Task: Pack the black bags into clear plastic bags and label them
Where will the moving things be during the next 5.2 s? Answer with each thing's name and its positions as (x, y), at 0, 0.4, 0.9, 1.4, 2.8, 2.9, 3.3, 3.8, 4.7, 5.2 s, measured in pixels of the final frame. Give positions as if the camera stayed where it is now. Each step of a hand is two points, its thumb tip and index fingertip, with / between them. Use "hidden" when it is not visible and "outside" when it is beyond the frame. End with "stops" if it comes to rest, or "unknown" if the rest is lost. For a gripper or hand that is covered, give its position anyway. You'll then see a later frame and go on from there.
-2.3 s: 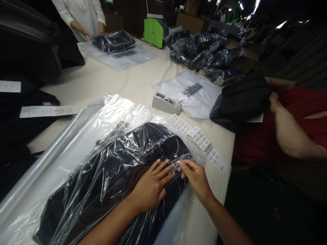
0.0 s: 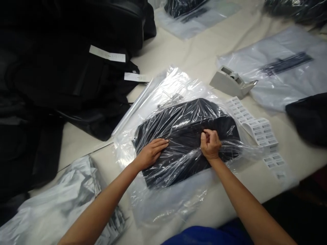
black bag in clear plastic wrap: (186, 142) (188, 141) (185, 143) (181, 142) (184, 144) (185, 144) (186, 142) (188, 142) (179, 144) (174, 141)
left hand: (162, 149)/(170, 143) (160, 147)/(168, 141) (160, 147)/(167, 141) (151, 183)/(151, 162) (141, 162)/(141, 153) (147, 166)/(156, 157) (161, 163)/(160, 151) (159, 159)/(158, 149) (160, 160)/(162, 148) (157, 160)/(161, 148)
right hand: (204, 134)/(203, 130) (182, 177)/(168, 161) (159, 169)/(164, 172) (159, 152)/(164, 157) (159, 149)/(166, 154) (159, 149)/(167, 154) (158, 148)/(166, 154) (170, 149)/(177, 148) (262, 80)/(257, 77) (250, 79)/(252, 81)

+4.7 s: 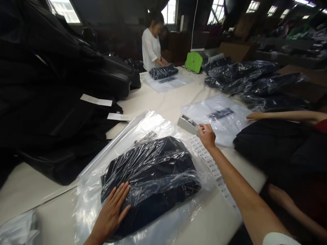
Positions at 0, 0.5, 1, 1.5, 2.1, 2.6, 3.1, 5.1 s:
black bag in clear plastic wrap: (148, 182) (145, 179) (152, 178) (159, 176) (148, 188) (147, 187) (146, 189) hidden
piece of clear tape: hidden hidden (206, 128) (201, 146) (125, 201) (131, 194) (131, 196) hidden
right hand: (199, 129)/(197, 127) (198, 126)/(201, 127) (208, 128)/(209, 131) (202, 142)/(201, 143) (126, 193)/(130, 194) (133, 183)/(134, 191) (132, 188)/(136, 203) (210, 132)/(211, 134)

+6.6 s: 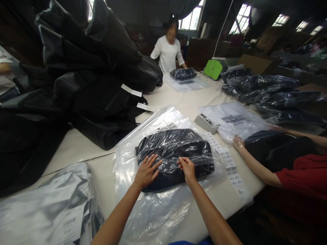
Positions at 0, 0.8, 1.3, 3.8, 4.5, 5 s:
black bag in clear plastic wrap: (174, 159) (173, 159) (172, 159) (167, 197) (171, 188) (170, 185)
left hand: (158, 170)/(162, 161) (158, 170)/(163, 161) (159, 170)/(163, 162) (114, 198)/(123, 194) (133, 188)/(118, 180) (166, 184)/(159, 171)
right hand: (179, 157)/(179, 160) (176, 157)/(180, 163) (179, 161)/(182, 172) (165, 170)/(163, 164) (200, 162)/(203, 152) (191, 169)/(190, 157)

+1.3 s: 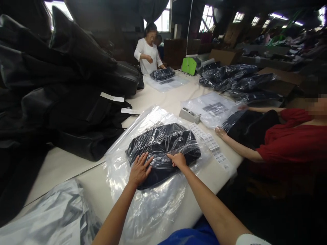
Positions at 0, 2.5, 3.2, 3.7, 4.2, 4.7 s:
black bag in clear plastic wrap: (162, 153) (160, 186) (163, 177) (163, 176) stops
left hand: (151, 166)/(154, 157) (111, 201)/(120, 197) (126, 185)/(111, 181) (159, 176)/(151, 166) (164, 175)/(155, 164) (158, 179)/(152, 166)
right hand: (169, 154)/(173, 163) (153, 161)/(151, 157) (187, 149)/(189, 140) (180, 158)/(178, 147) (206, 148)/(203, 144) (229, 155)/(229, 156)

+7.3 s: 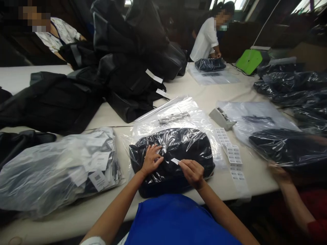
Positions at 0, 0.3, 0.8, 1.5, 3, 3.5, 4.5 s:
small white barcode sticker: (176, 161) (161, 159) (162, 159) (161, 164) (171, 156) (172, 157) (174, 157)
left hand: (163, 157)/(162, 160) (159, 155)/(162, 162) (160, 157)/(159, 161) (159, 161)/(160, 164) (166, 156)/(165, 158) (167, 156)/(165, 158) (170, 156)/(166, 158)
right hand: (183, 166)/(178, 163) (168, 163)/(163, 162) (167, 162)/(163, 161) (158, 158)/(158, 158) (177, 160)/(178, 156) (178, 159)/(179, 156) (182, 160)/(181, 157)

